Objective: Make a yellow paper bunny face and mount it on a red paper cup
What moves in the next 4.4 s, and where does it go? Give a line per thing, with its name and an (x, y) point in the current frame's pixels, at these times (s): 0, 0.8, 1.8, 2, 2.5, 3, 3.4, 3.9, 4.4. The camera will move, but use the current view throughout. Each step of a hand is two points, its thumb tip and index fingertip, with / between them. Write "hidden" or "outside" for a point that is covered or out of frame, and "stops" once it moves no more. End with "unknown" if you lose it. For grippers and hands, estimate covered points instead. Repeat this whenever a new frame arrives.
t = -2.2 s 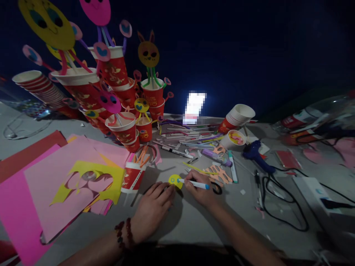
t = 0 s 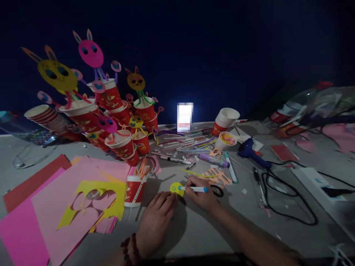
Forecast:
right hand: (187, 186)/(189, 191) (188, 186)/(190, 190) (179, 189)/(181, 192) stops

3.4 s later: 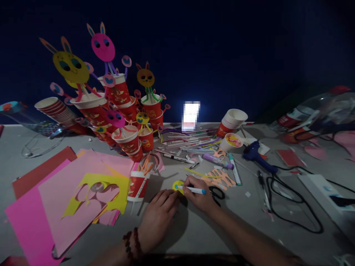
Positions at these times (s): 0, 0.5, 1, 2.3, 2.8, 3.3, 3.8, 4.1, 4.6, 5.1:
white and blue marker: (192, 190) (192, 189) (192, 190) (199, 187) (197, 188) stops

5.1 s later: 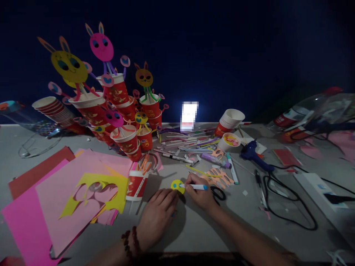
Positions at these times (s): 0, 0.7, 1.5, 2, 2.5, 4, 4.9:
white and blue marker: (194, 186) (194, 186) (195, 186) (194, 187) (195, 187) (198, 181) (204, 227)
left hand: (176, 210)/(181, 197) (176, 210)/(180, 197) (177, 210)/(180, 197) (176, 209)/(181, 197) (175, 209)/(180, 197) (174, 208)/(180, 197) (174, 223)/(181, 222)
right hand: (187, 184)/(189, 188) (187, 183)/(189, 188) (187, 183)/(189, 188) (187, 185)/(189, 189) (188, 185)/(190, 189) (189, 175)/(189, 175) (194, 225)/(193, 229)

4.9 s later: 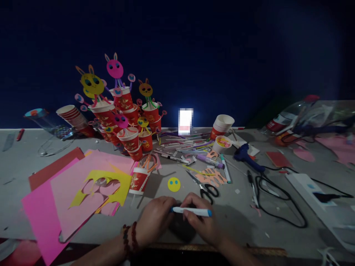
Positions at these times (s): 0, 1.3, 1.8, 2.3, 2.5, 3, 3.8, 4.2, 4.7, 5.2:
white and blue marker: (192, 211) (239, 195) (231, 182) stops
black pen: (252, 185) (252, 185) (254, 184) (232, 192) (194, 189) (194, 182) (193, 186) stops
left hand: (169, 214)/(175, 213) (170, 201)/(175, 200) (163, 208)/(170, 206) (173, 214)/(180, 200) (177, 218)/(183, 199) stops
right hand: (184, 210)/(183, 213) (240, 192)/(228, 181) (253, 184)/(249, 176) (223, 191)/(219, 186) (191, 182)/(188, 184) (183, 183)/(184, 184) (184, 184)/(185, 188) stops

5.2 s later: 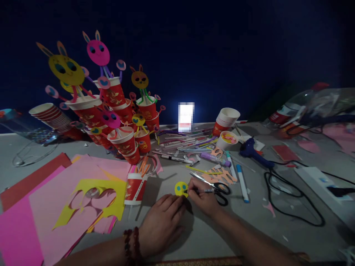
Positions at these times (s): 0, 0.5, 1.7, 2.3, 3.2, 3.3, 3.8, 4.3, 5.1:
black pen: (201, 191) (201, 190) (202, 190) (200, 191) (204, 186) (204, 185) (207, 187) (208, 189) (201, 188)
right hand: (190, 189)/(192, 195) (191, 188)/(194, 194) (191, 186)/(194, 193) (190, 189)/(191, 194) (192, 183)/(193, 186) (191, 181)/(192, 182) (195, 182)/(195, 182) (193, 182)/(193, 184) (186, 186)/(188, 187)

